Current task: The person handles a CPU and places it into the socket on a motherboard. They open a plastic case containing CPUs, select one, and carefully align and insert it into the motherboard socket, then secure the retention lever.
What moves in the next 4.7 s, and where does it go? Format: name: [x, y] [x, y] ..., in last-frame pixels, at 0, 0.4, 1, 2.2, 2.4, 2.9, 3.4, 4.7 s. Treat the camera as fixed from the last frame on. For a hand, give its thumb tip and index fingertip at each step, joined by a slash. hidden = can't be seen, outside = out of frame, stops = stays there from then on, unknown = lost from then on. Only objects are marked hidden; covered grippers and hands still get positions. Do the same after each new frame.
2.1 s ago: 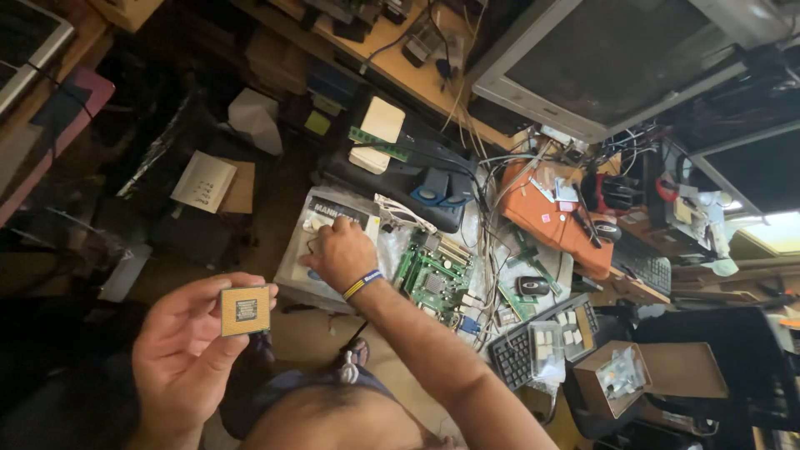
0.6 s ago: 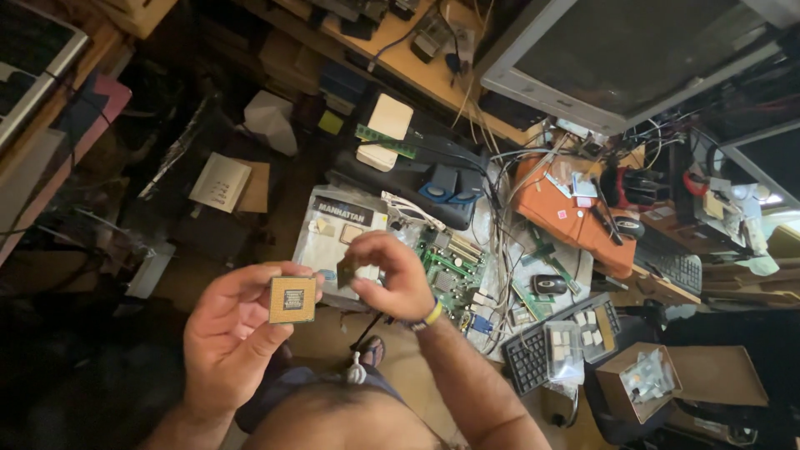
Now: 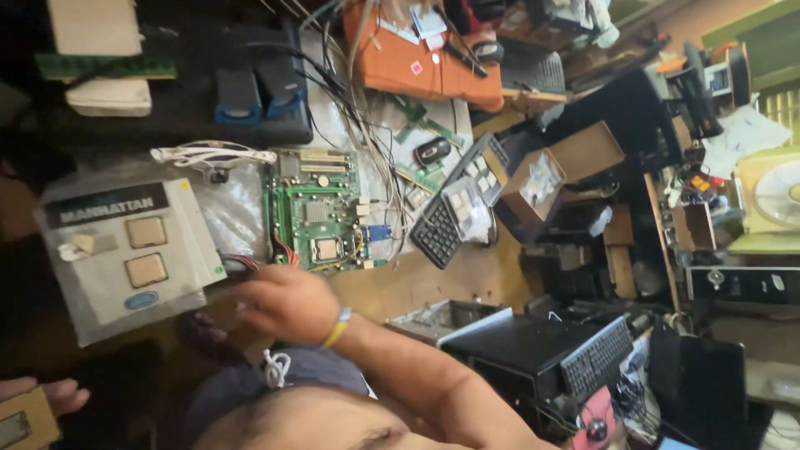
square CPU with gold underside and silver lid: [18, 425] [98, 389] [87, 403] [61, 407] [53, 406] [112, 379] [80, 369] hidden
square CPU with gold underside and dark center: [326, 249] [326, 249] hidden hidden hidden [357, 258] [153, 356] [146, 260]
left hand: outside/[45, 372] [114, 406]/[119, 350] [73, 421]/[105, 363] [34, 430]/[43, 376] [46, 437]/[27, 375] [101, 426]/[84, 352] [78, 406]/[70, 344] outside
right hand: [239, 315]/[238, 293] [336, 248]/[335, 238] [324, 253]/[326, 239] [315, 258]/[322, 243] [325, 260]/[331, 251] [331, 270]/[339, 269] [181, 384]/[174, 356] [390, 317]/[381, 272]

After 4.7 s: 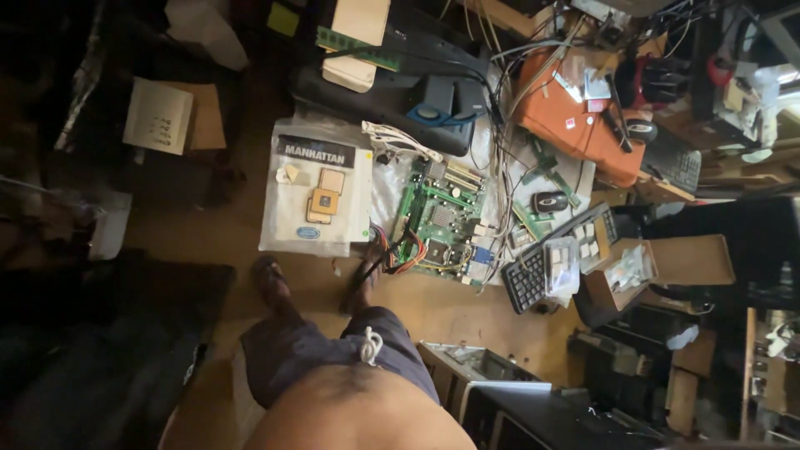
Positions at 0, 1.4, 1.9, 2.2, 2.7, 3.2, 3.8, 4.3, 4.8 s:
square CPU with gold underside and silver lid: hidden [304, 203] [311, 229] [364, 288] [472, 318] [530, 354] [526, 349] [551, 351] [553, 353]
left hand: outside/[26, 326] [298, 222]/[299, 191] [303, 253]/[298, 209] [357, 311]/[361, 268] [470, 333]/[468, 301] [531, 366]/[555, 346] [524, 361]/[539, 315] [548, 374]/[544, 335] [553, 374]/[552, 341]
right hand: [522, 333]/[529, 291] [433, 387]/[437, 380] [432, 381]/[434, 376] [445, 370]/[446, 361] [509, 326]/[498, 317] [542, 328]/[517, 348] [535, 340]/[513, 348] [560, 371]/[547, 333] [559, 371]/[541, 331]

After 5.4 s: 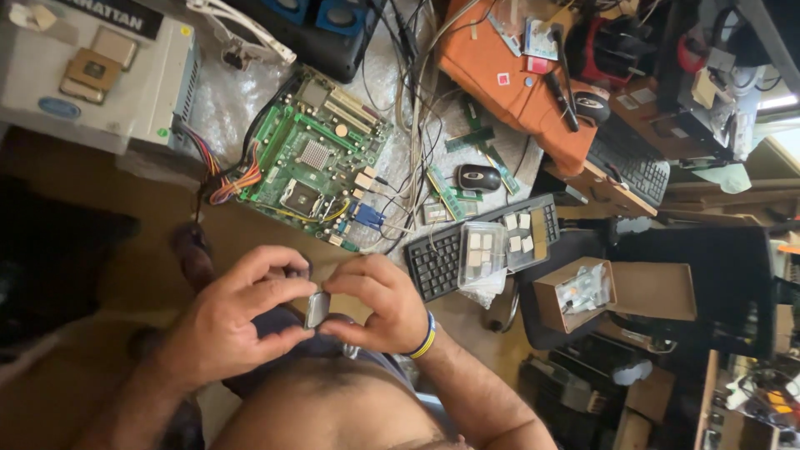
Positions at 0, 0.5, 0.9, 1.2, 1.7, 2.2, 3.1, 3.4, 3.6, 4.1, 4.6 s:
square CPU with gold underside and silver lid: [318, 309] [311, 224] [305, 198] [305, 196] [302, 195] hidden hidden hidden [304, 197] stops
metal CPU socket retention plate with lever: [319, 204] [319, 204] [319, 204] [319, 204] [319, 204] [312, 202] [307, 197] [304, 195] [294, 194] stops
left hand: [311, 328]/[315, 291] [266, 308]/[260, 268] [276, 260]/[270, 231] [280, 255]/[275, 230] [283, 247]/[277, 229] [288, 242]/[285, 228] [273, 238]/[266, 236] [276, 236]/[264, 237] [278, 241]/[273, 233] [276, 243]/[272, 227] [267, 241]/[265, 227]
right hand: [322, 330]/[326, 285] [310, 237]/[324, 215] [303, 214]/[318, 194] [304, 213]/[317, 192] [303, 211]/[314, 190] [300, 204]/[310, 191] [302, 199]/[311, 195] [300, 198]/[309, 195] [304, 193]/[310, 180] [302, 191]/[303, 179] [291, 175]/[290, 170]

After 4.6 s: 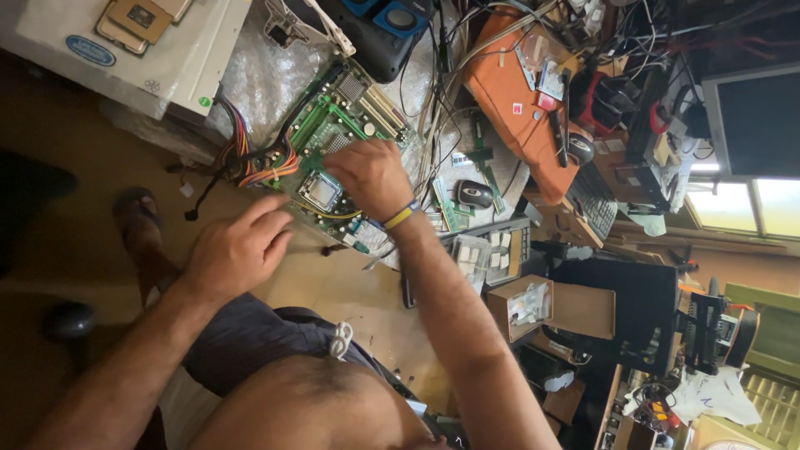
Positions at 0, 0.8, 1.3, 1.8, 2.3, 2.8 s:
left hand: [290, 234]/[291, 219] [295, 239]/[297, 226] [295, 254]/[295, 237] [207, 290]/[207, 267] [183, 284]/[184, 253] [99, 340]/[96, 340]
right hand: [324, 170]/[323, 164] [340, 184]/[351, 168] [341, 184]/[354, 164] [439, 196]/[450, 203] [430, 259]/[435, 250] [416, 287]/[420, 275]

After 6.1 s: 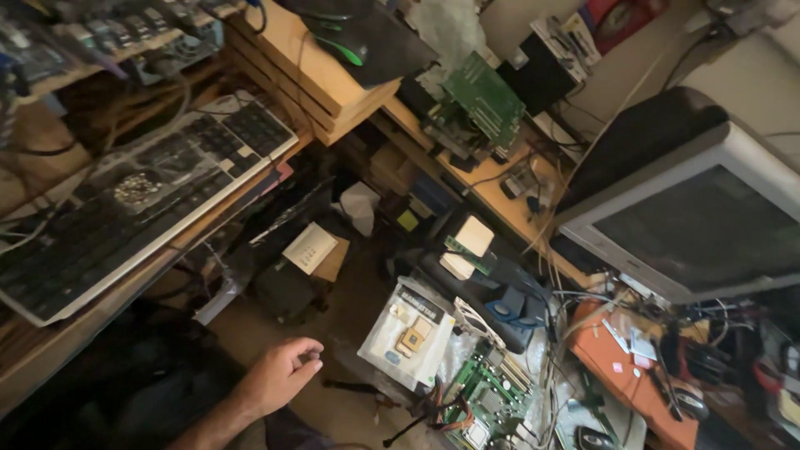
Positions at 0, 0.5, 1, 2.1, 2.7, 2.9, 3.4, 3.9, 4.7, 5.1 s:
black power cord: hidden hidden hidden [516, 280] [495, 269] [598, 306] [386, 268] [271, 313] [264, 311] [263, 306]
left hand: [318, 363]/[322, 352] [330, 372]/[333, 361] [327, 371]/[330, 360] [585, 330]/[586, 329] [561, 328]/[564, 326] [580, 297]/[581, 292] [374, 269]/[384, 255] [353, 334]/[354, 328] [349, 329]/[350, 329] [348, 329]/[350, 329]

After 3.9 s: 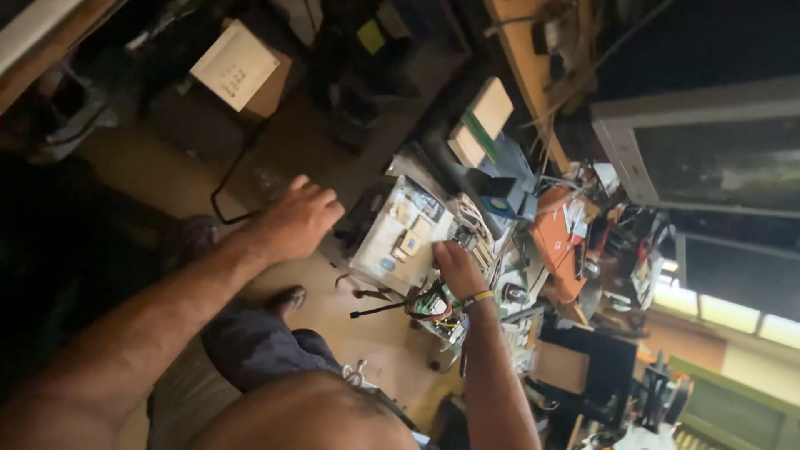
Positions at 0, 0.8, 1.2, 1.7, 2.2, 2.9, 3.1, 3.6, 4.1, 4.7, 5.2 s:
black power cord: [218, 206] [214, 211] [214, 208] [226, 202] [234, 202] [236, 196] [238, 198] [235, 203] [247, 215] [254, 192] [267, 194]
left hand: [330, 226]/[331, 218] [326, 221]/[328, 222] [327, 225]/[330, 223] [332, 222]/[331, 223] [331, 219]/[329, 221] [337, 214]/[336, 220] [336, 220]/[337, 224] [328, 221]/[329, 226] [334, 232]/[340, 224] [359, 229]/[354, 232] [353, 239]/[348, 231]
right hand: [432, 244]/[429, 259] [435, 264]/[438, 261] [437, 267]/[441, 261] [435, 255]/[441, 267] [447, 271]/[449, 267] [443, 263]/[450, 271] [441, 257]/[448, 273] [447, 265]/[454, 269] [444, 249]/[449, 272] [438, 266]/[443, 256] [421, 249]/[423, 255]

